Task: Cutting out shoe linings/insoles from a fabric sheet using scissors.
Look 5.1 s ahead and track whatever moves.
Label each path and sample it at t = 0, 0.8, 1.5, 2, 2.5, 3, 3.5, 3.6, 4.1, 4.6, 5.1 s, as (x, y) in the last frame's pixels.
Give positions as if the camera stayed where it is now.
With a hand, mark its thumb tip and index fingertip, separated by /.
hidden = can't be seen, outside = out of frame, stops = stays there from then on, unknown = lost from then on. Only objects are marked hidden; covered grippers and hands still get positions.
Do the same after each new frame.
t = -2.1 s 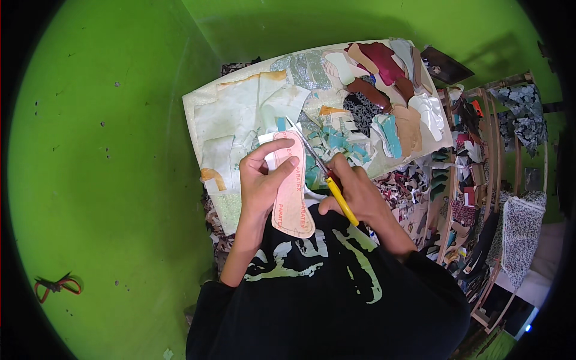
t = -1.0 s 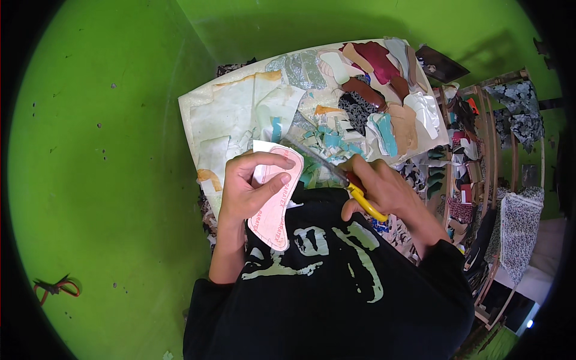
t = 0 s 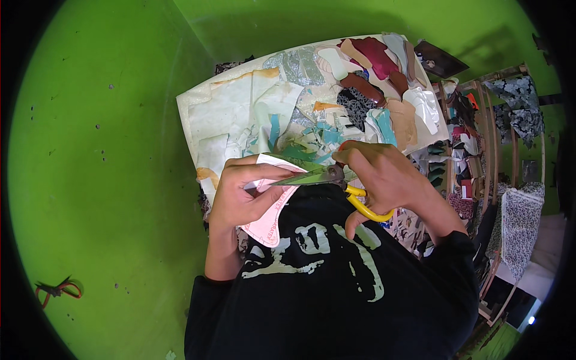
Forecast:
scissors with yellow and red handles: (337, 175) (354, 166) (338, 181) (330, 169) (315, 140) (306, 153) (310, 140) (314, 139) (325, 141) (331, 100) (295, 172)
pink insole template: (270, 205) (271, 205) (264, 205) (261, 207) (267, 194) (246, 156) (270, 171) (273, 174) (275, 156) (273, 152) (222, 142)
white fabric lining piece: (269, 161) (270, 157) (270, 162) (272, 166) (262, 151) (252, 159) (241, 144) (246, 146) (269, 170) (296, 165) (241, 123)
left hand: (281, 186)/(290, 172) (283, 186)/(293, 176) (286, 188)/(295, 173) (284, 192)/(298, 177) (285, 176)/(275, 126) (240, 134)/(212, 106) (266, 145)/(250, 116) (273, 147)/(258, 118) (252, 144)/(230, 126) (285, 183)/(285, 151) (259, 145)/(234, 129)
right hand: (349, 235)/(345, 157) (349, 211)/(357, 155) (338, 213)/(343, 181) (343, 195)/(329, 171) (292, 176)/(305, 142) (292, 189)/(297, 162) (284, 178)/(300, 132) (286, 181)/(302, 132) (304, 166)/(314, 141) (307, 121)/(319, 98) (289, 207)/(298, 173)

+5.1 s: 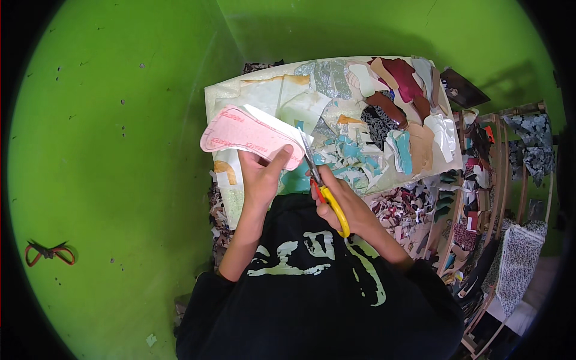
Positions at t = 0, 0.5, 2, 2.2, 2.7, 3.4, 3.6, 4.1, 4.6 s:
scissors with yellow and red handles: (318, 178) (317, 179) (323, 184) (324, 177) (323, 174) (323, 168) (323, 167) (337, 158) (326, 169)
pink insole template: (251, 138) (252, 143) (276, 142) (285, 146) (290, 149) (296, 154) (294, 153) (279, 153) (281, 163)
white fabric lining piece: (273, 122) (273, 126) (291, 125) (301, 130) (303, 132) (304, 142) (303, 141) (273, 159) (277, 162)
left hand: (288, 147)/(265, 127) (288, 149)/(277, 139) (301, 170)/(281, 125) (306, 174)/(290, 130) (307, 179)/(303, 138) (308, 188)/(308, 144) (308, 187)/(305, 141) (307, 179)/(291, 142) (270, 142)/(270, 134)
right hand: (308, 210)/(319, 179) (314, 204)/(316, 183) (314, 213)/(324, 181) (314, 206)/(323, 171) (309, 201)/(321, 168) (314, 192)/(321, 174) (317, 191)/(320, 178) (310, 181)/(321, 164) (304, 196)/(309, 174)

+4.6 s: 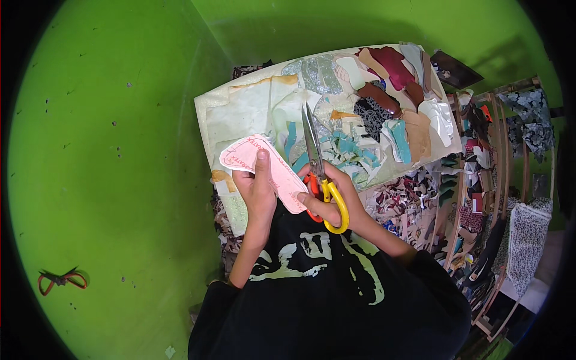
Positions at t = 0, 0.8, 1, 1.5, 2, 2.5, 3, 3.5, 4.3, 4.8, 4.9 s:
scissors with yellow and red handles: (319, 172) (308, 181) (308, 182) (336, 164) (324, 164) (316, 165) (318, 170) (320, 165) (334, 186) (335, 194) (339, 196)
pink insole template: (273, 171) (278, 178) (275, 179) (286, 190) (272, 168) (273, 165) (279, 167) (280, 164) (278, 205) (284, 219) (284, 220)
white fabric lining piece: (269, 171) (289, 176) (288, 181) (274, 165) (283, 164) (273, 165) (279, 167) (279, 160) (282, 200) (284, 185) (285, 183)
left hand: (259, 151)/(259, 143) (274, 154)/(274, 148) (272, 156)/(274, 150) (297, 169)/(300, 157) (260, 141)/(260, 124) (240, 143)/(257, 124) (237, 140)/(269, 125) (257, 138)/(270, 126) (288, 178)/(289, 170) (301, 197)/(303, 184) (303, 199)/(306, 187)
right hand: (300, 202)/(303, 179) (300, 211)/(312, 186) (299, 208)/(315, 194) (317, 194)/(322, 165) (291, 197)/(304, 155) (298, 189)/(302, 169) (302, 192)/(305, 174) (304, 190)/(305, 169) (332, 245)/(348, 176) (337, 249)/(355, 183) (341, 250)/(358, 186)

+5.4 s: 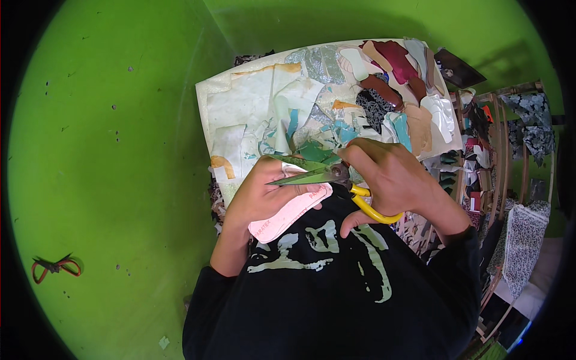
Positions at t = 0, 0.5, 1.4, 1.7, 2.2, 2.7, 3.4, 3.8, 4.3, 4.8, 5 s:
scissors with yellow and red handles: (340, 175) (339, 176) (327, 156) (336, 145) (371, 100) (327, 163) (335, 168) (335, 170) (332, 170) (340, 174) (344, 173)
pink insole template: (288, 205) (288, 206) (298, 177) (304, 173) (283, 138) (249, 148) (243, 148) (248, 134) (258, 138) (262, 134) (274, 132)
white fabric lining piece: (292, 169) (293, 169) (299, 172) (301, 168) (284, 152) (261, 133) (247, 131) (238, 110) (234, 109) (241, 99) (251, 93)
left hand: (312, 188)/(315, 177) (316, 190)/(321, 182) (305, 147)/(305, 147) (285, 154)/(280, 148) (295, 169)/(299, 149) (289, 145)/(285, 131) (281, 148)/(277, 134) (284, 145)/(269, 127) (290, 148)/(268, 124) (288, 149)/(262, 117) (295, 149)/(263, 108)
right hand: (344, 232)/(360, 163) (344, 236)/(352, 165) (304, 192)/(307, 147) (326, 182)/(324, 150) (353, 126)/(360, 107) (315, 222)/(331, 169) (328, 226)/(343, 166) (329, 223)/(345, 173) (332, 221)/(339, 173) (334, 224)/(348, 171) (339, 223)/(351, 175)

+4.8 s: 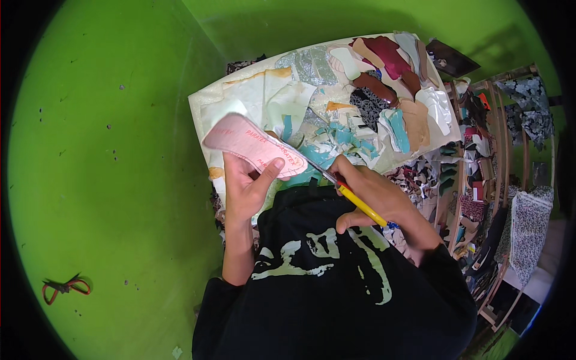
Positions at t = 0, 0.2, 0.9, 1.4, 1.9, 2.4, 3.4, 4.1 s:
scissors with yellow and red handles: (335, 181) (339, 179) (345, 182) (338, 176) (334, 171) (331, 164) (337, 158) (326, 164)
pink insole template: (254, 147) (266, 144) (274, 139) (270, 136) (276, 137) (280, 137) (298, 146) (296, 159)
white fabric lining piece: (229, 113) (240, 106) (258, 100) (266, 110) (285, 138) (291, 141) hidden hidden
left hand: (281, 160)/(252, 129) (288, 159)/(253, 121) (301, 160)/(264, 113) (295, 161)/(267, 117) (295, 165)/(275, 119) (293, 166)/(284, 122) (312, 173)/(293, 127) (284, 135)/(282, 122)
right hand: (332, 232)/(343, 177) (337, 230)/(347, 180) (341, 228)/(353, 181) (326, 219)/(349, 173) (321, 215)/(342, 164) (319, 202)/(342, 158) (325, 189)/(333, 161) (315, 190)/(322, 174)

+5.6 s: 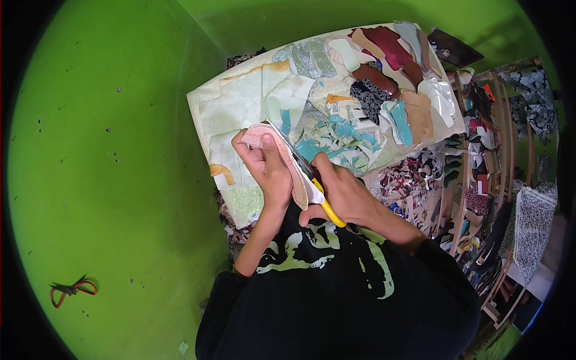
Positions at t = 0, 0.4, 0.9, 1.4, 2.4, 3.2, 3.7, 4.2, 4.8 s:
scissors with yellow and red handles: (311, 175) (317, 169) (323, 161) (327, 161) (309, 206) (316, 195) (330, 142) (330, 148) (329, 155)
pink insole template: (284, 159) (283, 166) (288, 174) (291, 170) (275, 185) (277, 181) (295, 135) (332, 141) (333, 147)
white fabric lining piece: (298, 172) (291, 170) (293, 174) (294, 171) (274, 170) (302, 189) (298, 140) (318, 135) (299, 139)
left hand: (263, 136)/(256, 130) (269, 137)/(269, 131) (282, 138)/(282, 129) (285, 140)/(283, 129) (249, 163)/(234, 155) (254, 160)/(242, 153) (281, 138)/(282, 133) (315, 137)/(317, 133) (288, 133)/(293, 128)
right hand: (298, 224)/(321, 174) (309, 226)/(330, 168) (314, 212)/(336, 158) (315, 210)/(336, 155) (296, 253)/(315, 199) (298, 221)/(319, 185) (331, 157)/(336, 136) (334, 138)/(330, 133) (335, 145)/(341, 135)

